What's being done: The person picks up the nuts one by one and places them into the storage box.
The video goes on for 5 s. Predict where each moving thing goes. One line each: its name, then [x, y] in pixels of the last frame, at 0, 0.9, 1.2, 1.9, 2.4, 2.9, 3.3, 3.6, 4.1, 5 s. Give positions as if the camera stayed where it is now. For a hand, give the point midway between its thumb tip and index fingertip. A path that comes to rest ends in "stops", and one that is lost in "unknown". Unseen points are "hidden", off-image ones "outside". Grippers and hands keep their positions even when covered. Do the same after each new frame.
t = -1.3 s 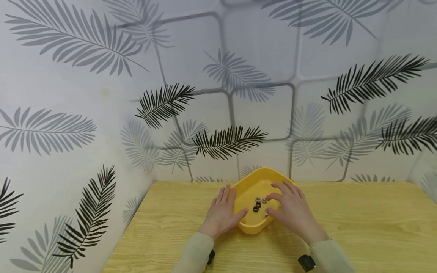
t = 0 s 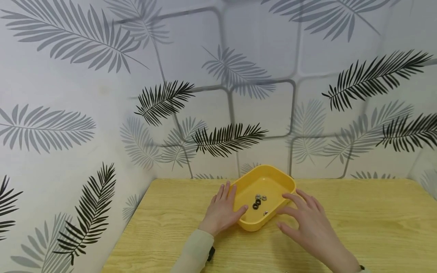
silver hex nut: hidden hidden [286, 272] [286, 272] hidden hidden hidden hidden hidden [286, 260]
right hand: [274, 214] [283, 242] [282, 253] [279, 262] [280, 263] [279, 265] [278, 265] [278, 266] [280, 265] [280, 253]

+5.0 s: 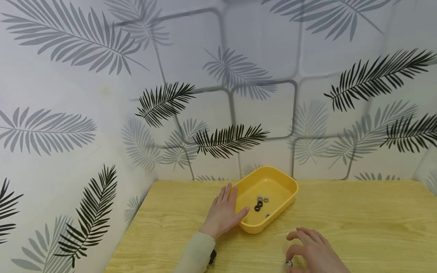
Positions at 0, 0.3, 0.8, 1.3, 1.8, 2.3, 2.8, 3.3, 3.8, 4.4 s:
silver hex nut: [289, 263] [289, 260] [288, 242] [285, 229] [283, 219] [279, 211] [274, 203] [271, 200] [266, 198] [263, 199]
right hand: [282, 256] [283, 253] [282, 237] [279, 224] [279, 215] [275, 208] [270, 200] [267, 197] [263, 194] [260, 194]

